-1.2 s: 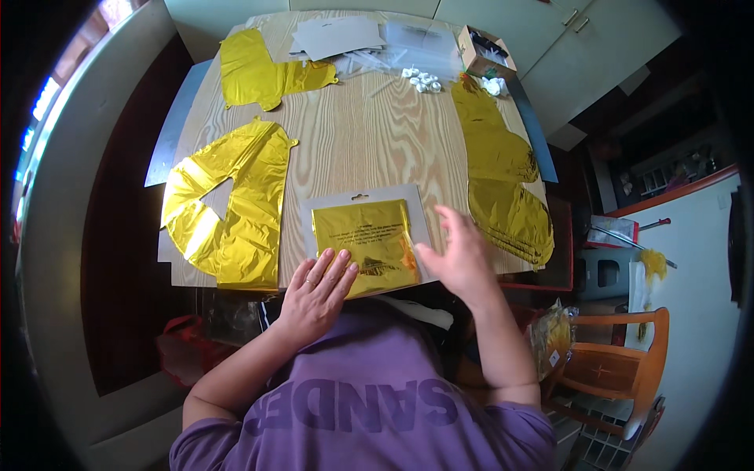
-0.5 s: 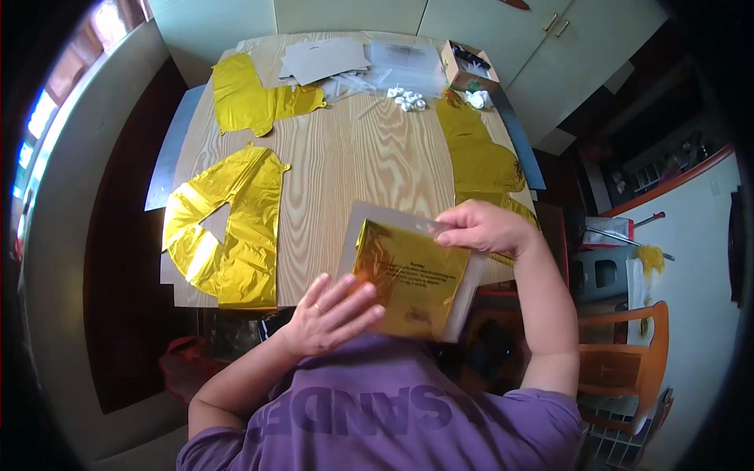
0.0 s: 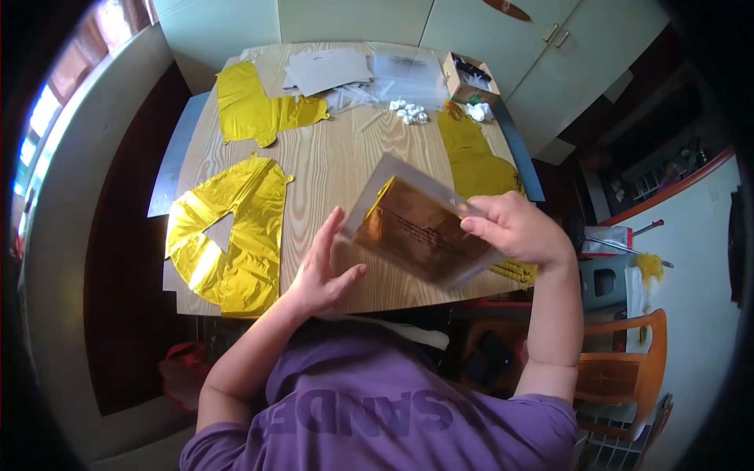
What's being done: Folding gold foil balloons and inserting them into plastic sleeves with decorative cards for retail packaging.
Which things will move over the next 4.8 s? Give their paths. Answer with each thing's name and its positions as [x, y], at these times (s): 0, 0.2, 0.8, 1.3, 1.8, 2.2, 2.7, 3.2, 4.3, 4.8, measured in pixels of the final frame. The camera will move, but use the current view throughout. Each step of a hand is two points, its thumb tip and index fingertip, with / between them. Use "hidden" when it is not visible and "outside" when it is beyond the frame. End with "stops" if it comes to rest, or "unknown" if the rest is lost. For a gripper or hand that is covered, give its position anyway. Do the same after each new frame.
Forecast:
packaged gold balloon in clear sleeve with card: [421, 224] [447, 238] [568, 292] hidden hidden hidden hidden hidden hidden hidden
gold foil letter A balloon: [244, 233] [244, 233] [244, 233] [244, 233] [245, 229] [244, 231] [249, 221] [263, 203] [258, 195] [265, 180]
left hand: [360, 271]/[337, 214] [385, 258]/[387, 230] [370, 351]/[374, 333] [314, 332]/[317, 320] [252, 292]/[240, 285] [253, 272]/[246, 271] [259, 271]/[253, 271] [289, 326]/[293, 299] [229, 228]/[223, 220] [279, 234]/[274, 221]
right hand: [462, 225]/[464, 228] [492, 229]/[490, 232] [587, 287]/[583, 287] [516, 279]/[516, 279] [569, 272]/[571, 270] [372, 214]/[367, 219] [259, 175]/[266, 176] [288, 163]/[298, 138] [291, 300]/[300, 249] [291, 280]/[296, 245]

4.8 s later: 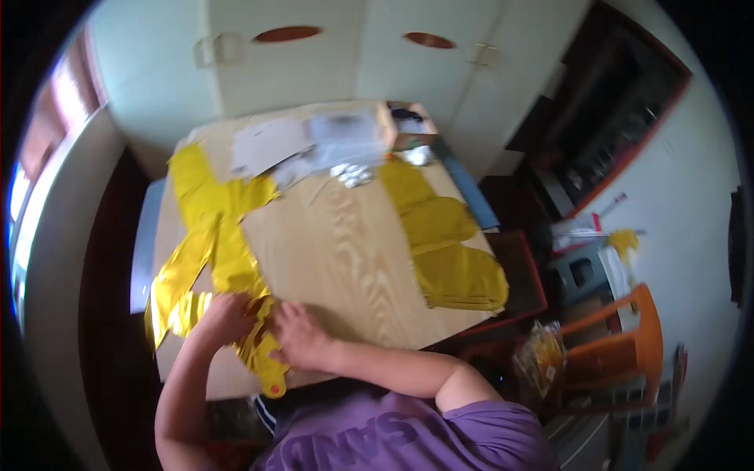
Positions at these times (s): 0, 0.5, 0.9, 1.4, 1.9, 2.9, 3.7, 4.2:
gold foil letter A balloon: [230, 268] [216, 288] [212, 283] [186, 267] [85, 357] [318, 260] [356, 287] [356, 287]
left hand: [253, 318]/[246, 306] [192, 284]/[192, 288] [187, 286]/[176, 267] [148, 277]/[150, 286] [72, 387]/[80, 390] [283, 293]/[275, 261] [322, 292]/[320, 256] [393, 245]/[395, 227]
right hand: [274, 356]/[271, 323] [245, 312]/[251, 296] [249, 306]/[243, 270] [238, 289]/[234, 256] [242, 285]/[238, 251] [375, 288]/[377, 256] [423, 225]/[427, 227] [413, 220]/[419, 223]

